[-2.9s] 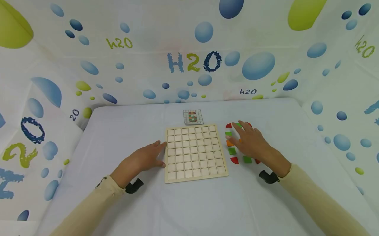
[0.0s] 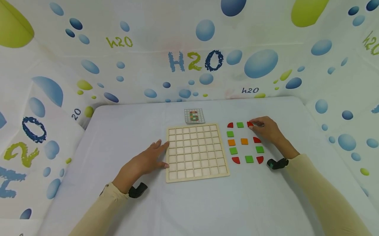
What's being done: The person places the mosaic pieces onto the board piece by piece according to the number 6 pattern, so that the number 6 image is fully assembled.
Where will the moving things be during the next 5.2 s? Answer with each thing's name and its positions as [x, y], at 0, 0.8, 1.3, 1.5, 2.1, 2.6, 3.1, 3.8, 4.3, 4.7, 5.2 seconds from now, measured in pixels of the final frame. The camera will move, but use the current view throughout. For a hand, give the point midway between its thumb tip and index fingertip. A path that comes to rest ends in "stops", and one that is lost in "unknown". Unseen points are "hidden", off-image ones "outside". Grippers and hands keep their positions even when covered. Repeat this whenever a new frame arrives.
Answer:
red quarter-circle mosaic piece: [250, 124] [245, 120] [220, 126] [212, 129] [202, 134] stops
right hand: [246, 125] [241, 121] [215, 127] [207, 130] [196, 135] [194, 135] [194, 135] [207, 124] [237, 120] [237, 124] [237, 125]

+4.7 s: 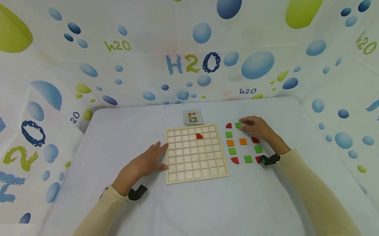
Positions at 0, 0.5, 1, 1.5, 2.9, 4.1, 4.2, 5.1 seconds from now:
green square mosaic piece: [239, 125] [238, 125] [234, 123] [214, 125] [192, 136] stops
right hand: [235, 124] [235, 125] [230, 123] [211, 125] [187, 137] [222, 116] [223, 118] [224, 125]

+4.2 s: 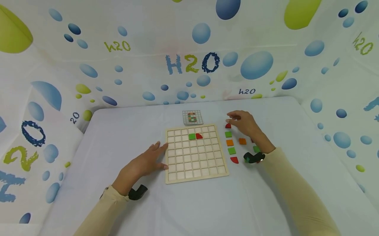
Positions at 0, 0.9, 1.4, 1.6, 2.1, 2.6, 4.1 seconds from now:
red quarter-circle mosaic piece: [229, 126] [228, 126] [228, 125] [227, 124] [209, 125] [189, 134] [185, 137]
right hand: [223, 118] [224, 125] [224, 125] [222, 124] [205, 125] [184, 134] [180, 138]

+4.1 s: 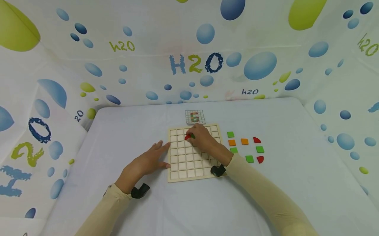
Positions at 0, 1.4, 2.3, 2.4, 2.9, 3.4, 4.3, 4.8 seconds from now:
green square mosaic piece: [231, 134] [231, 134] [231, 135] [231, 135] [231, 134] [226, 134] [208, 139] [192, 141]
right hand: [182, 138] [222, 126] [228, 134] [228, 134] [228, 134] [223, 133] [204, 138] [188, 141]

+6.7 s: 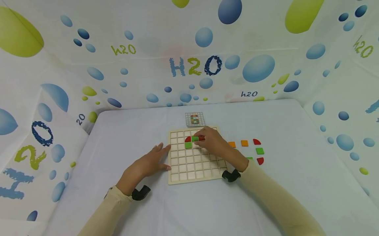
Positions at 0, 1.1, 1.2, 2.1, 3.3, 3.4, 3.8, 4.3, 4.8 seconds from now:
red quarter-circle mosaic piece: [256, 142] [256, 142] [256, 142] [257, 140] [235, 137] [232, 137] [217, 141] [207, 148] [205, 149]
right hand: [190, 140] [251, 137] [252, 138] [252, 141] [231, 137] [227, 138] [212, 142] [201, 149] [199, 150]

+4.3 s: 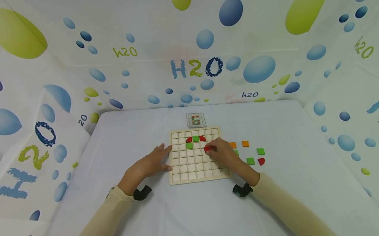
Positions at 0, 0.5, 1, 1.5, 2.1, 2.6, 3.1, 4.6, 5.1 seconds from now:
orange square mosaic piece: [245, 144] [245, 144] [245, 144] [245, 144] [245, 144] [246, 143] [245, 143] [215, 145] [202, 149]
right hand: [201, 150] [200, 151] [198, 152] [208, 146] [242, 137] [242, 142] [241, 144] [210, 145] [196, 150]

